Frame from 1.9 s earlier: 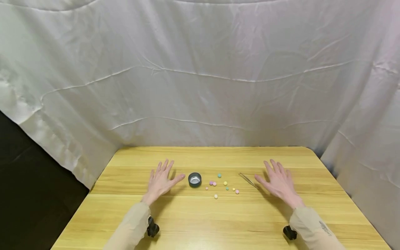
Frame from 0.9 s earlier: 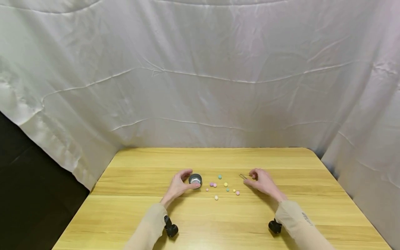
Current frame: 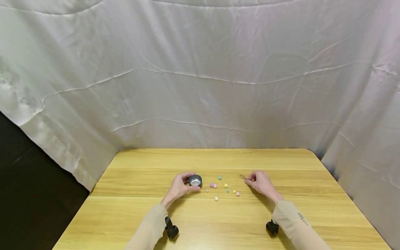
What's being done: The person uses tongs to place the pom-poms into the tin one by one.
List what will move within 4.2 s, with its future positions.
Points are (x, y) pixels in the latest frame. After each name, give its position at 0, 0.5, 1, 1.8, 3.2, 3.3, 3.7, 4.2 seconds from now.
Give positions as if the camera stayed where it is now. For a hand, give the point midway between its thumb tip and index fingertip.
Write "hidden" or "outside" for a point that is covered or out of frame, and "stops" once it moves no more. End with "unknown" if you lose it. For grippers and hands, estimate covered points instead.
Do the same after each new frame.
small metal tongs: (248, 181) (248, 178) (250, 174) (250, 187) (247, 187) (246, 186) (240, 181) (228, 177)
pink pom-pom: (238, 194) (238, 194) (238, 194) (238, 194) (237, 191) (236, 190) (231, 185) (219, 178)
right hand: (248, 181) (249, 179) (250, 176) (250, 190) (247, 190) (246, 188) (241, 183) (229, 178)

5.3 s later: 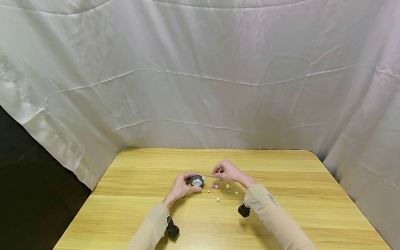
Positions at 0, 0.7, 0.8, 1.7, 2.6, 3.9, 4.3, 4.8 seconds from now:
small metal tongs: (212, 175) (209, 176) (209, 176) (232, 177) (246, 187) (246, 190) stops
right hand: (213, 176) (210, 177) (209, 177) (233, 179) (247, 188) (246, 192) stops

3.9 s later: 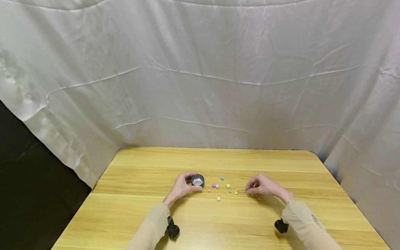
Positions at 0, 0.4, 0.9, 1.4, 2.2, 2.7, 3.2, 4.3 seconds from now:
small metal tongs: (247, 190) (247, 189) (247, 190) (247, 189) (240, 184) (232, 182) (226, 180) (213, 179)
small yellow pom-pom: (236, 193) (236, 193) (236, 193) (237, 192) (230, 187) (223, 184) (216, 182) (203, 180)
right hand: (247, 192) (247, 191) (248, 192) (247, 191) (240, 186) (233, 183) (227, 181) (214, 179)

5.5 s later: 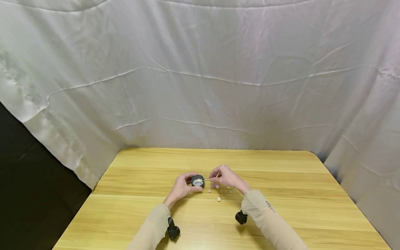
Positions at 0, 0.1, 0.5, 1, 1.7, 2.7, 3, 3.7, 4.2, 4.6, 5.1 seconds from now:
small metal tongs: (210, 178) (210, 178) (210, 179) (211, 179) (216, 179) (228, 192) (228, 194) (228, 193) (227, 193) stops
right hand: (211, 180) (211, 180) (211, 180) (213, 179) (217, 179) (230, 194) (229, 195) (229, 195) (228, 195) stops

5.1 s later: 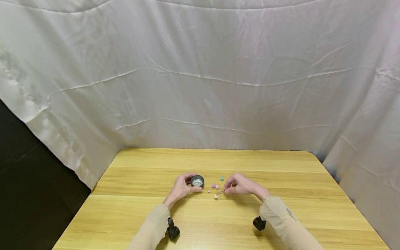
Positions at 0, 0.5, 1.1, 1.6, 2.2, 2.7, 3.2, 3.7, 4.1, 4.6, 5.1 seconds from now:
small metal tongs: (224, 191) (222, 185) (219, 183) (216, 179) (211, 177) (209, 176) (209, 177) (212, 178) (221, 180) (236, 185) (239, 189)
white pom-pom: (216, 197) (212, 190) (210, 185) (206, 182) (202, 178) (201, 177) (199, 183) stops
right hand: (226, 192) (224, 188) (221, 184) (217, 181) (213, 178) (210, 177) (210, 178) (213, 178) (222, 181) (237, 187) (240, 191)

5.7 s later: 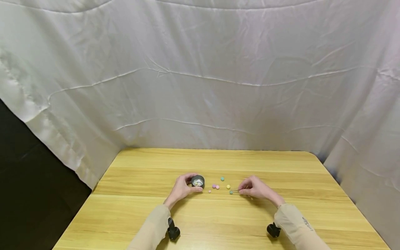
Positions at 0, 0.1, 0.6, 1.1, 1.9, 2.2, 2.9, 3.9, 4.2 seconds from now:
small metal tongs: (239, 191) (239, 191) (239, 190) (235, 187) (226, 182) (223, 180) (216, 178) (210, 177) (209, 177)
small green pom-pom: (231, 192) (231, 192) (231, 192) (227, 190) (217, 184) (215, 182) (207, 180) (201, 178) (200, 181)
right hand: (240, 192) (240, 192) (240, 191) (236, 189) (227, 183) (224, 181) (217, 179) (211, 178) (210, 178)

